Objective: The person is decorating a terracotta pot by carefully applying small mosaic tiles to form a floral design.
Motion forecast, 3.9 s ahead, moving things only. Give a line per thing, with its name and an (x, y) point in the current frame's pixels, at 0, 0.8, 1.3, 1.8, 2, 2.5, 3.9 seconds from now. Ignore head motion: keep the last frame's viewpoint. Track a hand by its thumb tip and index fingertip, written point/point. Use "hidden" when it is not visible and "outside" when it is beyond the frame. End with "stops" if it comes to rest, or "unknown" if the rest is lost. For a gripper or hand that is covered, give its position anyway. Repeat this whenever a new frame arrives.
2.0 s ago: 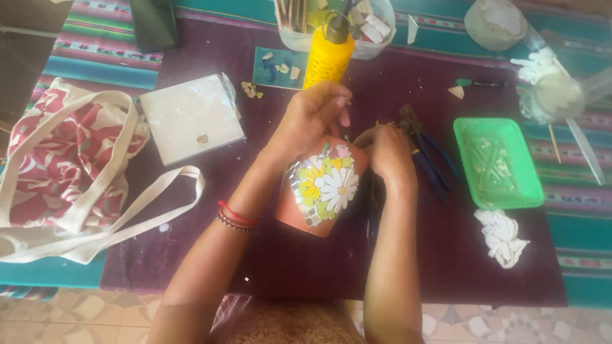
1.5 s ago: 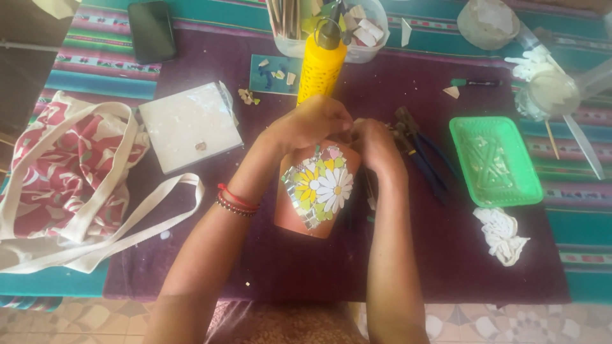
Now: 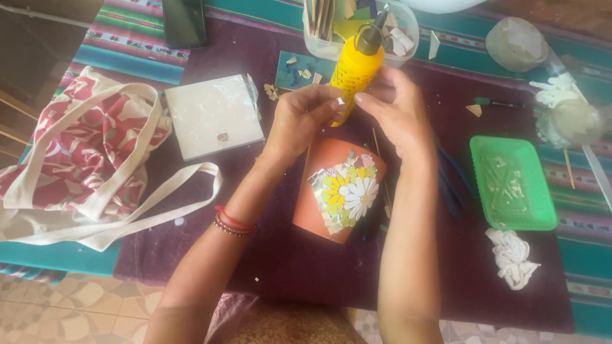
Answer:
yellow glue bottle: (356, 69) (355, 70) (370, 79) (383, 68) (397, 65) (465, 111) (445, 117)
small mirror tile: (340, 100) (361, 102) (359, 117) (355, 138) (345, 141) (326, 160) (326, 164)
left hand: (337, 105)/(343, 97) (355, 102)/(357, 97) (369, 115)/(372, 118) (355, 146)/(345, 141) (335, 143)/(340, 141) (321, 165)/(324, 157) (322, 170)/(321, 170)
right hand: (352, 92)/(380, 67) (368, 94)/(362, 64) (385, 73)/(385, 65) (412, 66)/(374, 47) (409, 74)/(398, 43) (430, 131)/(478, 68) (384, 168)/(491, 107)

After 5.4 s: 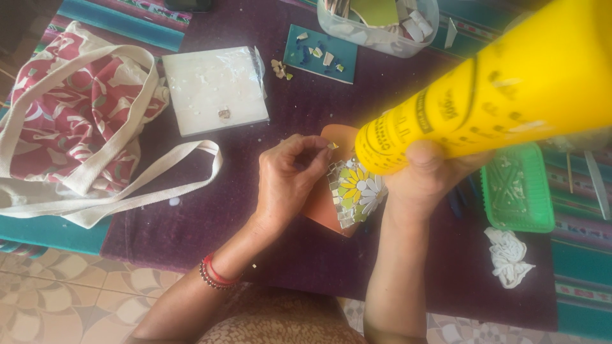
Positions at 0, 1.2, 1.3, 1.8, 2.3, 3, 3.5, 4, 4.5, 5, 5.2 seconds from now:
yellow glue bottle: (483, 103) (431, 82) (435, 85) (415, 79) (400, 78) (382, 80) stops
small mirror tile: (333, 146) (413, 109) (418, 108) (415, 91) (398, 79) (364, 100) (356, 146) stops
left hand: (326, 153)/(327, 148) (404, 117)/(411, 108) (407, 116)/(416, 107) (403, 99)/(407, 96) (402, 82)/(401, 78) (359, 103)/(359, 95) (355, 152)/(355, 143) (351, 151)/(353, 142) stops
right hand: (420, 144)/(489, 94) (491, 67)/(461, 53) (504, 71)/(468, 54) (464, 80)/(442, 55) (410, 86)/(431, 47) (417, 108)/(426, 99) (361, 146)/(356, 142) (357, 144)/(351, 142) stops

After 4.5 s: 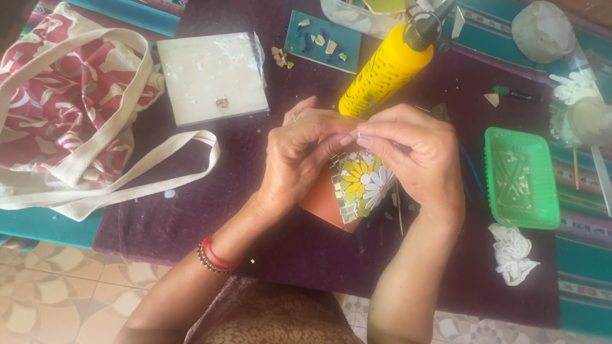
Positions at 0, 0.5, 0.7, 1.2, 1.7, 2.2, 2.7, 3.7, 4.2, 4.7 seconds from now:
small mirror tile: (357, 135) (357, 138) (356, 137) (356, 138) (354, 147) (350, 151) stops
left hand: (353, 139)/(357, 130) (355, 139)/(357, 135) (355, 140)/(356, 133) (351, 138)/(356, 124) (317, 150)/(330, 139) (328, 151)/(332, 146) (326, 151)/(336, 148) (324, 155)/(343, 146) (322, 159)/(343, 143) (323, 160)/(339, 150)
right hand: (359, 136)/(355, 131) (361, 139)/(355, 134) (360, 135)/(357, 133) (358, 139)/(357, 134) (357, 148)/(357, 145) (354, 151)/(351, 147) (352, 153)/(352, 151) (358, 152)/(353, 139) (362, 148)/(354, 134) (369, 143)/(357, 136)

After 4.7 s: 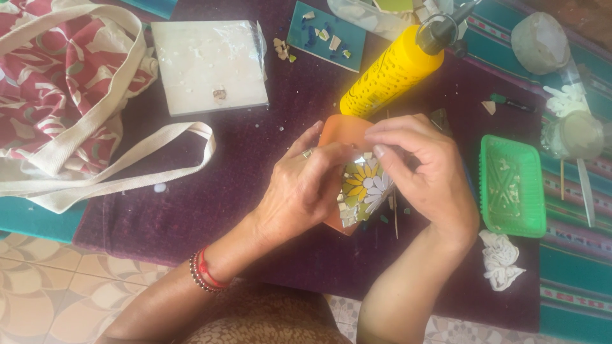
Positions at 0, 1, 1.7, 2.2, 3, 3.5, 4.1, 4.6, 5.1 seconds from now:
left hand: (328, 163)/(347, 154) (325, 168)/(350, 155) (372, 204)/(359, 159) (370, 206)/(360, 158) (365, 202)/(356, 154) (368, 201)/(364, 152) (372, 202)/(364, 152) (371, 207)/(364, 148) (369, 190)/(357, 147)
right hand: (378, 148)/(366, 140) (368, 149)/(360, 147) (367, 147)/(364, 145) (368, 148)/(363, 144) (382, 153)/(361, 150) (419, 146)/(392, 121) (403, 135)/(398, 128) (392, 138)/(390, 135) (385, 139)/(388, 139)

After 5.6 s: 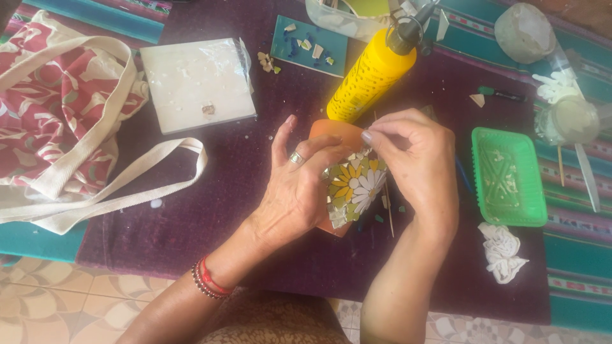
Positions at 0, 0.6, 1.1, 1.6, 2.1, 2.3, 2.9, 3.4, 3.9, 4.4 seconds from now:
small green tile piece: (366, 134) (371, 128) (348, 141) (346, 140) (347, 141) (351, 143) (351, 142) (354, 139) stops
left hand: (360, 207)/(337, 149) (287, 160)/(319, 138) (340, 150)/(332, 132) (346, 146)/(326, 125) (339, 136)/(334, 134) (342, 137)/(337, 136) (344, 138)/(334, 137) (349, 134)/(341, 135) stops
right hand: (367, 133)/(366, 131) (378, 120)/(375, 122) (351, 135)/(355, 136) (350, 138)/(353, 138) (369, 131)/(365, 127) (369, 132)/(363, 126) (353, 145)/(351, 136) (358, 141)/(359, 137) (389, 128)/(381, 125) (357, 148)/(361, 133)

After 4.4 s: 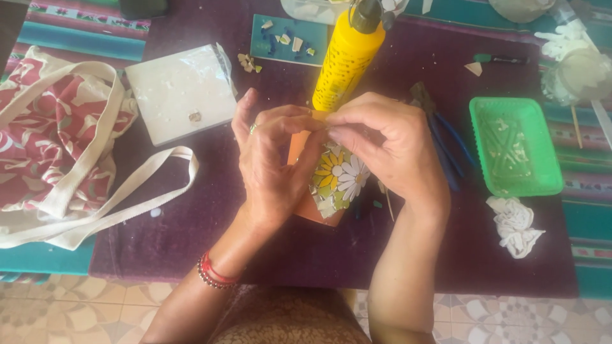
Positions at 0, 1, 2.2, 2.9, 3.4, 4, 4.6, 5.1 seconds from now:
small green tile piece: (327, 127) (325, 128) hidden hidden (342, 102) (340, 101) (340, 98) hidden
left hand: (317, 124)/(309, 126) (316, 127)/(305, 131) (341, 102)/(333, 93) (312, 94)/(319, 90) (335, 106)/(325, 104) (331, 110)/(335, 105) (331, 109)/(327, 101) (331, 114)/(337, 110)
right hand: (326, 133)/(326, 118) (327, 129)/(328, 126) (358, 104)/(353, 102) (358, 105)/(356, 104) (345, 101)/(364, 107) (344, 97)/(348, 109) (350, 98)/(342, 94) (353, 96)/(360, 95)

